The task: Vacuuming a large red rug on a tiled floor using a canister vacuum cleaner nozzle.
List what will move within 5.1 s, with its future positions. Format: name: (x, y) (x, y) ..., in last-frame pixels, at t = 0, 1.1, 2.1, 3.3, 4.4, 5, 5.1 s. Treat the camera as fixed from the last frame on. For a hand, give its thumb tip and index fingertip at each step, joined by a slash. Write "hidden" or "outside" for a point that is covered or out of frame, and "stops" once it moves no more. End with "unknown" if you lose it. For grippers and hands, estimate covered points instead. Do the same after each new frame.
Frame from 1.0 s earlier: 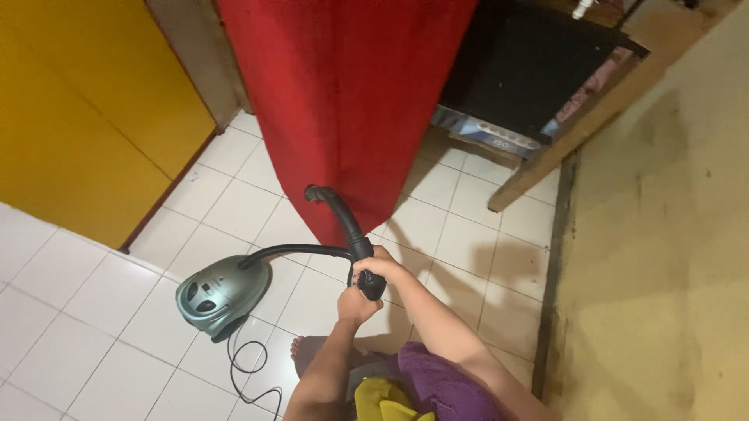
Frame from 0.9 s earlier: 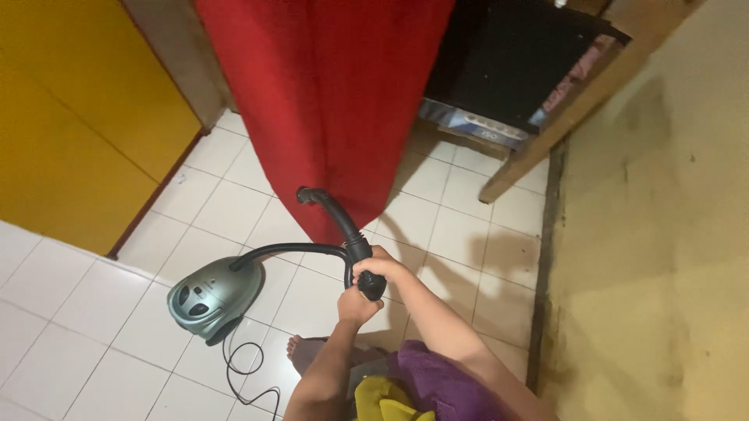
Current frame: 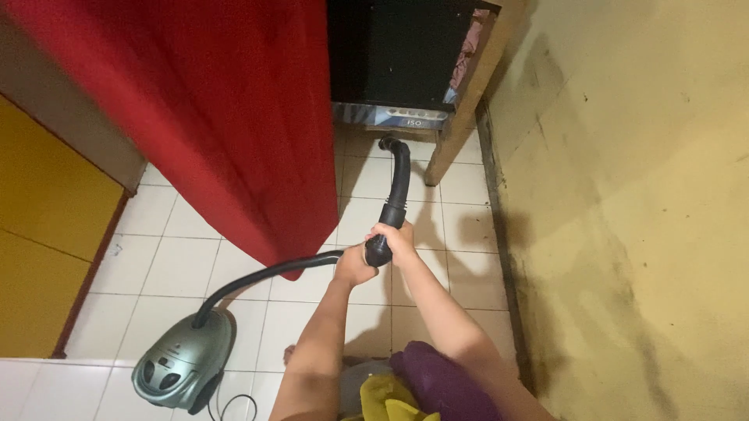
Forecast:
black vacuum hose with nozzle: (393, 213) (318, 170) (300, 211) (230, 274) (303, 216) (341, 167) (337, 164)
left hand: (373, 271)/(371, 259) (291, 223)/(297, 217) (281, 272)/(280, 262) (192, 346)/(201, 328) (270, 275)/(278, 261) (317, 224)/(324, 213) (314, 221)/(321, 210)
right hand: (364, 233)/(374, 225) (289, 182)/(299, 180) (269, 226)/(279, 224) (192, 290)/(205, 287) (269, 229)/(277, 230) (312, 176)/(322, 181) (310, 175)/(318, 180)

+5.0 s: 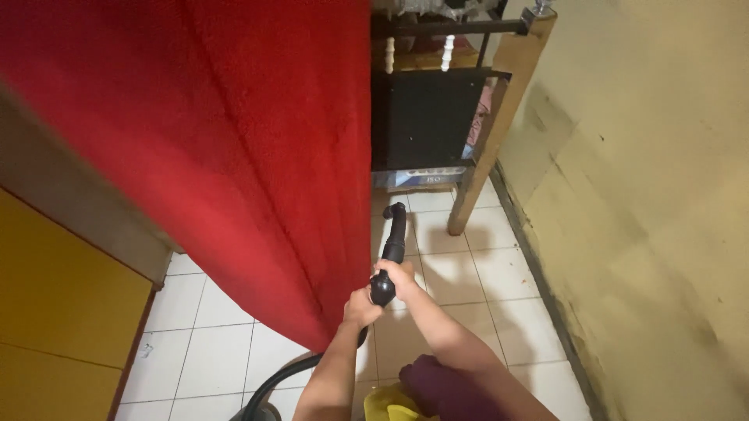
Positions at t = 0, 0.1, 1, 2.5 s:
black vacuum hose with nozzle: (393, 250) (389, 248) (343, 282) (328, 336)
left hand: (378, 314)/(380, 299) (374, 310)/(376, 296) (323, 354)/(325, 334) (292, 412)/(295, 397)
right hand: (369, 266)/(376, 268) (366, 264)/(372, 267) (316, 299)/(322, 301) (302, 356)/(306, 356)

